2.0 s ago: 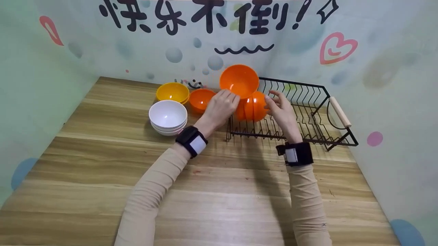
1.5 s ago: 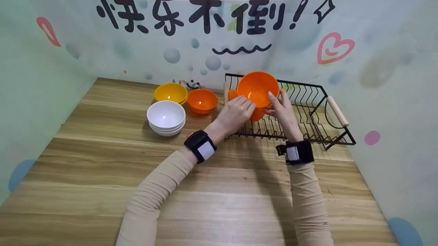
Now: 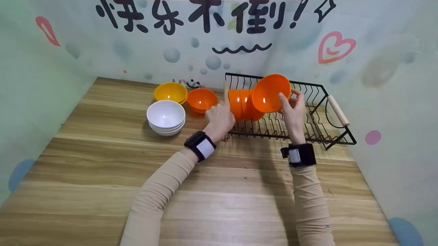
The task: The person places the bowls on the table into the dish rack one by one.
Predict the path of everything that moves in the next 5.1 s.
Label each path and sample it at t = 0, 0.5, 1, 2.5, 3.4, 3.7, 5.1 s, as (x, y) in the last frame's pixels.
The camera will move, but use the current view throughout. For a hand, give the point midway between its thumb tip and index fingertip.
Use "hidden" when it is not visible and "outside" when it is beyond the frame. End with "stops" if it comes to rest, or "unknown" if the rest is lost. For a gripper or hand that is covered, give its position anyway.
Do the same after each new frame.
orange plastic bowl: (272, 93) (282, 89) (283, 91) (264, 103) (264, 106) stops
right hand: (284, 86) (293, 79) (286, 77) (260, 88) (262, 89) (262, 89) (275, 94)

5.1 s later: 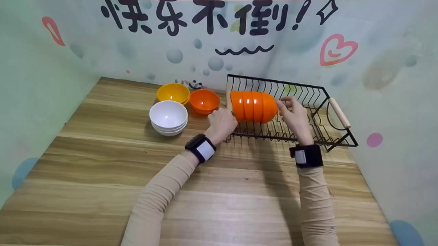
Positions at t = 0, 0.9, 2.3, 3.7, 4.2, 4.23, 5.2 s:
orange plastic bowl: (204, 101) (204, 100) (204, 96) (241, 83) (261, 96) (262, 96) (274, 100)
left hand: (229, 114) (215, 105) (208, 98) (235, 97) (252, 107) (253, 108) (232, 100)
right hand: (277, 95) (280, 103) (277, 107) (277, 93) (278, 91) (278, 91) (289, 95)

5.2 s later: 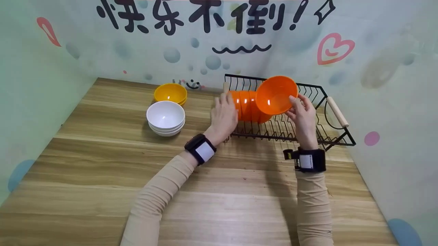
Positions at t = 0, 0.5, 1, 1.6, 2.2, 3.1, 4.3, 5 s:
orange plastic bowl: (276, 95) (289, 93) (292, 92) (285, 98) (272, 105) (271, 107) stops
left hand: (233, 98) (226, 107) stops
right hand: (291, 90) (304, 88) (302, 83) (286, 86) (272, 91) (269, 92) (271, 90) (274, 98)

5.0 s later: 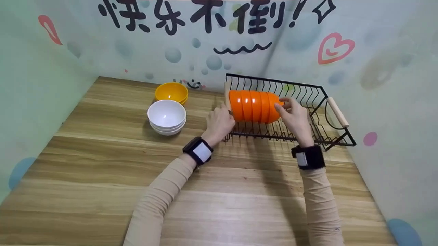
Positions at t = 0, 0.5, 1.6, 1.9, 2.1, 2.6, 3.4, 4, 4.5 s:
white plastic bowl: (167, 113) (167, 113) (168, 114) (169, 110) (174, 104) (204, 92) (254, 99) (258, 103) (273, 98)
left hand: (226, 108) (212, 102) (189, 109) (191, 107) (193, 104) (213, 104) (248, 113) (250, 112) (234, 102)
right hand: (276, 97) (274, 104) (271, 106) (270, 106) (269, 106) (267, 102) (266, 98) (272, 95) (286, 94)

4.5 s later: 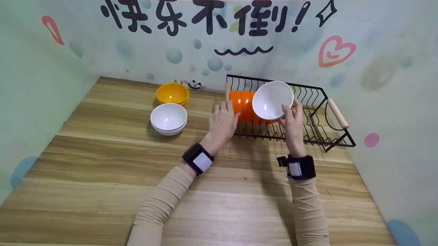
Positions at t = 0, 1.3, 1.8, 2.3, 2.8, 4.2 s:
white plastic bowl: (273, 100) (296, 97) (282, 103) (281, 107) stops
left hand: (234, 104) (227, 112) (228, 113) (228, 114) (228, 113) (225, 112)
right hand: (286, 96) (298, 86) (281, 91) (278, 93) (278, 93) (289, 105)

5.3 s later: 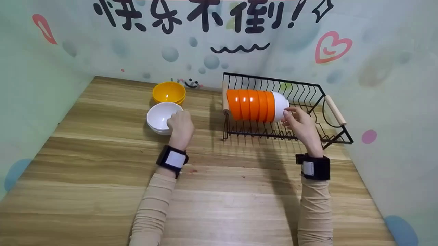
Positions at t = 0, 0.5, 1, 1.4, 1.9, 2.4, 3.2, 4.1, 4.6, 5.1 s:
white plastic bowl: (164, 116) (166, 116) (180, 97) (213, 90) (247, 103) (251, 104) (274, 99) (301, 96) (292, 100) (282, 108)
left hand: (185, 114) (184, 111) (190, 106) (216, 105) (240, 117) (244, 118) (224, 112) (222, 120) stops
right hand: (283, 106) (281, 107) (277, 107) (269, 104) (262, 100) (265, 97) (289, 93) (306, 85) (294, 89) (282, 95)

